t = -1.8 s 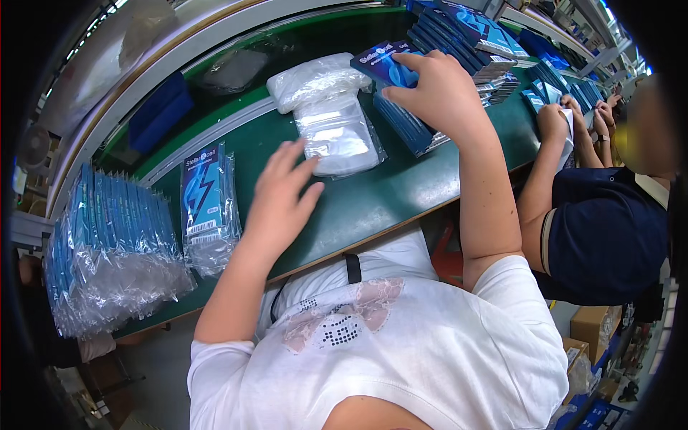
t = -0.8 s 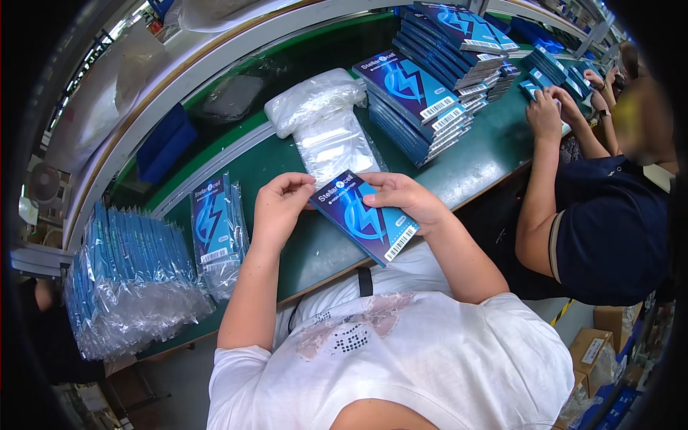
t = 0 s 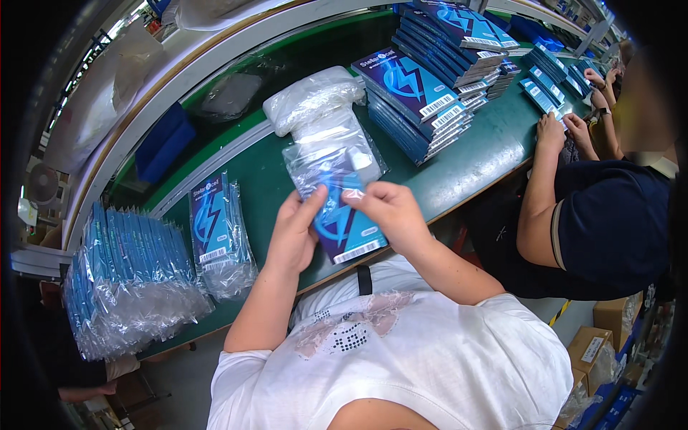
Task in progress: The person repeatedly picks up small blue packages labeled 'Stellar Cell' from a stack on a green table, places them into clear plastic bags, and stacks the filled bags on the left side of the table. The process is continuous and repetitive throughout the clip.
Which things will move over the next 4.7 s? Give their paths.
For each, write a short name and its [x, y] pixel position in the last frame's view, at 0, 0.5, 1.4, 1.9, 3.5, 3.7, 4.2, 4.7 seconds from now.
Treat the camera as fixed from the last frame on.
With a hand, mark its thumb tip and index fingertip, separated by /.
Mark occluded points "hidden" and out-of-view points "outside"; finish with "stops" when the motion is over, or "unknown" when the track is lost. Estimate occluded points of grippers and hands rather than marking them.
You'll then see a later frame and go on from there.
blue Stellar Cell package: [340, 213] [356, 149] [207, 206] [205, 221] stops
blue Stellar Cell package: [406, 82] [406, 82] [406, 82] [391, 86] [374, 190] [359, 195] [311, 135] [203, 179]
clear plastic bag: [328, 172] [355, 170] [212, 220] [210, 239] stops
clear plastic bag: hidden [322, 151] [322, 151] [336, 155] [307, 163] [310, 160] [321, 156] [207, 212]
left hand: [319, 187]/[325, 179] [326, 212]/[376, 215] [229, 220]/[185, 200] [327, 202]/[335, 184] [332, 187]/[332, 171] [333, 172]/[327, 162] [352, 205]/[382, 191] [260, 218]/[241, 182]
right hand: [348, 204]/[354, 207] [381, 205]/[361, 203] [323, 249]/[307, 232] [380, 105]/[391, 62] [380, 164]/[377, 163] [377, 171]/[383, 183] [386, 169]/[372, 129] [307, 295]/[272, 277]

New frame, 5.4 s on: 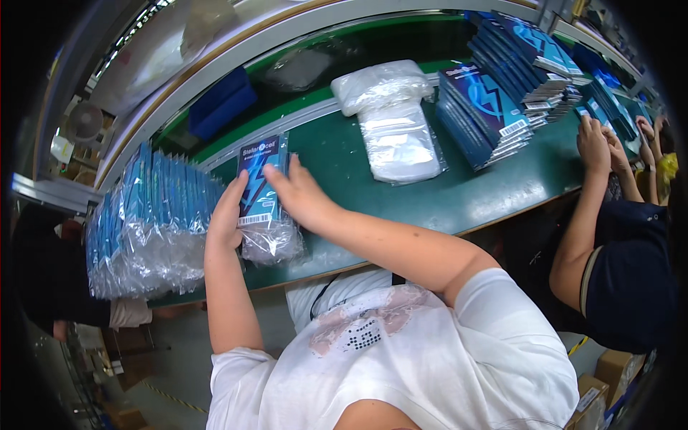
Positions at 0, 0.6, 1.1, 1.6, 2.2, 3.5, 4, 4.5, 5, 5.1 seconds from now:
blue Stellar Cell package: [260, 181] [273, 178] [273, 178] [273, 178] [273, 178] [234, 187] [218, 199] stops
clear plastic bag: [262, 196] [284, 196] [284, 196] [284, 196] [284, 196] [241, 200] [222, 212] stops
small stack of bagged blue packages: [268, 203] [288, 200] [288, 200] [288, 200] [288, 200] [255, 206] [234, 211] stops
large pile of bagged blue packages: [151, 224] [157, 239] [156, 236] [156, 234] hidden [146, 242] stops
left hand: [244, 173]/[258, 174] [259, 190]/[244, 178] unknown
right hand: [268, 168]/[296, 157] [336, 127]/[336, 136] [342, 127]/[340, 133] [344, 128]/[339, 134] [345, 127]/[341, 133] [260, 155]/[250, 167] [235, 216]/[261, 200] [318, 207]/[313, 211] [400, 199]/[379, 206] [399, 196]/[377, 204]

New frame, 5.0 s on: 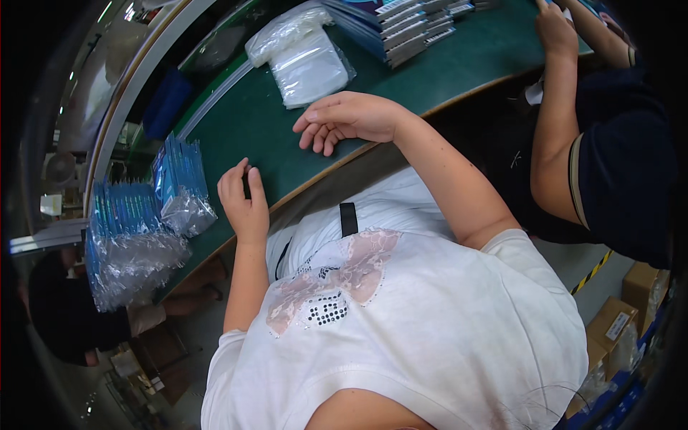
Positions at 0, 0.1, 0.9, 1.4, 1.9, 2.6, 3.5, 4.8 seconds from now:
blue Stellar Cell package: outside outside outside outside [367, 1] [371, 57] [338, 112] [137, 155]
clear plastic bag: [310, 69] [310, 69] [310, 69] [310, 69] [311, 71] [306, 74] [307, 74] [142, 163]
left hand: [253, 172]/[249, 163] [256, 173]/[251, 164] [265, 170]/[261, 165] [266, 171]/[262, 166] [301, 108]/[309, 95] [295, 103]/[295, 91] [301, 120]/[299, 98] [163, 156]/[127, 157]
right hand: [311, 118]/[299, 133] [309, 116]/[298, 131] [319, 94]/[302, 113] [326, 97]/[312, 117] outside [344, 11]/[324, 40] [338, 93]/[345, 96] [280, 188]/[255, 164]

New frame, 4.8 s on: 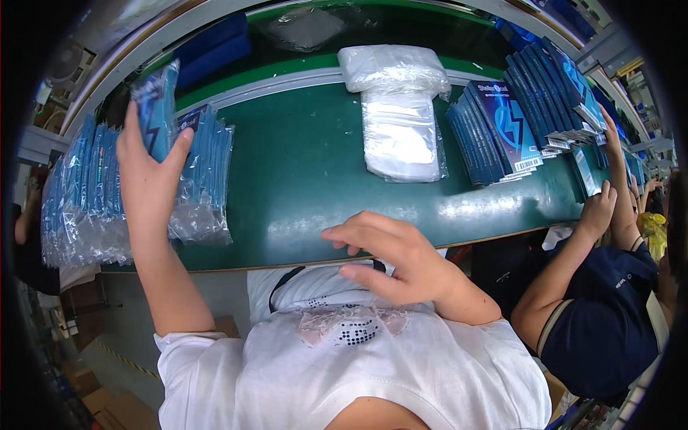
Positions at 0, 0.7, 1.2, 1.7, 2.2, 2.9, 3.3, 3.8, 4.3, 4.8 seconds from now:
blue Stellar Cell package: [156, 116] [177, 148] [184, 167] [179, 161] [176, 156] [174, 155] [179, 159] stops
blue Stellar Cell package: [506, 125] [506, 125] [506, 125] [506, 125] [506, 125] [506, 125] [503, 122] [488, 123] [397, 225] [406, 215]
clear plastic bag: [158, 131] [177, 164] [184, 180] [180, 175] [178, 171] [176, 171] [182, 176] stops
left hand: [189, 136]/[140, 107] [167, 167]/[135, 166] [160, 218]/[170, 202] [142, 222]/[163, 207] [153, 170]/[178, 161] [153, 168]/[161, 157] [358, 170]/[363, 152] [375, 160]/[387, 149] [372, 152]/[377, 145] [363, 149]/[368, 143]
right hand: [349, 271]/[331, 235] [373, 119]/[362, 95] [182, 92]/[197, 97] [201, 85]/[217, 87] [192, 160]/[231, 155] [183, 192]/[226, 163] [480, 83]/[499, 75] [470, 147]/[495, 89] [414, 205]/[386, 178] [420, 195]/[396, 167]

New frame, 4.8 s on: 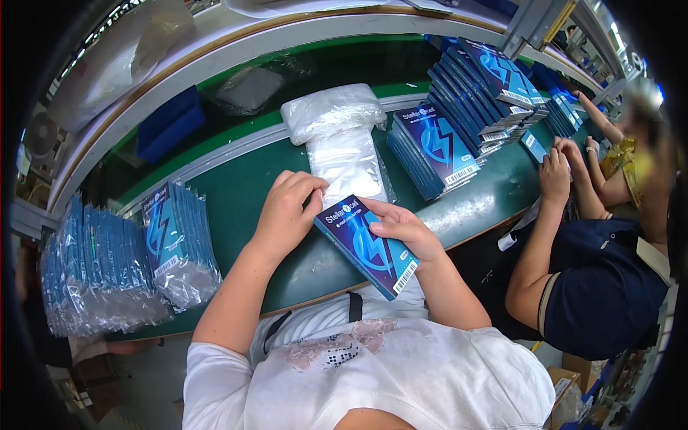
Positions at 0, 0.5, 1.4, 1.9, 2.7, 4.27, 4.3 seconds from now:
blue Stellar Cell package: [368, 246] [353, 239] [356, 248] [367, 251] [359, 265] [343, 251] [341, 250]
clear plastic bag: [347, 169] [346, 168] [345, 170] [346, 172] [346, 183] [333, 211] [330, 210]
left hand: [318, 195]/[321, 189] [330, 198]/[332, 192] [326, 210]/[328, 200] [314, 216]/[322, 206] [318, 217]/[319, 207] [308, 253]/[305, 233] [303, 248]/[296, 226]
right hand: [374, 225]/[351, 204] [359, 217]/[339, 197] [363, 227]/[342, 206] [370, 232]/[364, 207] [369, 250]/[367, 219] [351, 242]/[358, 245] [350, 242]/[357, 247]

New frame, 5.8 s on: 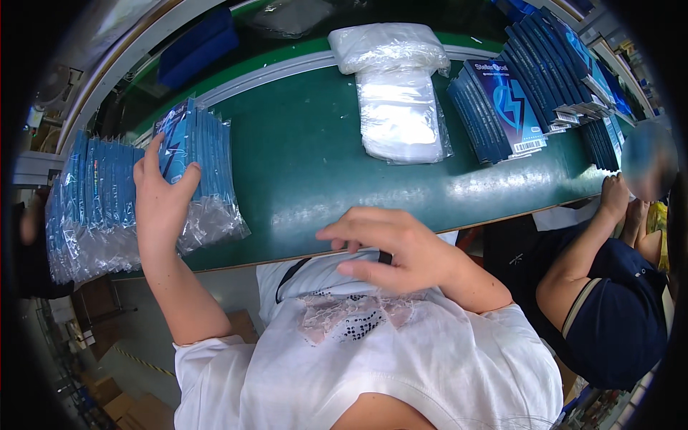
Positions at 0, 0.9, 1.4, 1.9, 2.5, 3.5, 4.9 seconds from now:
blue Stellar Cell package: [507, 105] [487, 100] [443, 194] [412, 187] [367, 166] [166, 142] [164, 152]
blue Stellar Cell package: hidden [503, 111] [503, 111] [503, 111] [503, 111] [503, 111] [439, 191]
clear plastic bag: [400, 116] [402, 116] [404, 114] [401, 108] [336, 86] [170, 161] [167, 170]
left hand: [193, 163]/[157, 137] [366, 143]/[379, 132] [373, 134]/[381, 126] [357, 132]/[359, 126] [337, 127]/[344, 121] [187, 152]/[148, 132] [371, 139]/[376, 130]
right hand: [349, 268]/[326, 237] [472, 125]/[490, 85] [454, 163]/[414, 151] [424, 162]/[408, 137] [377, 190]/[383, 172] [357, 270]/[334, 244] [449, 166]/[416, 141]

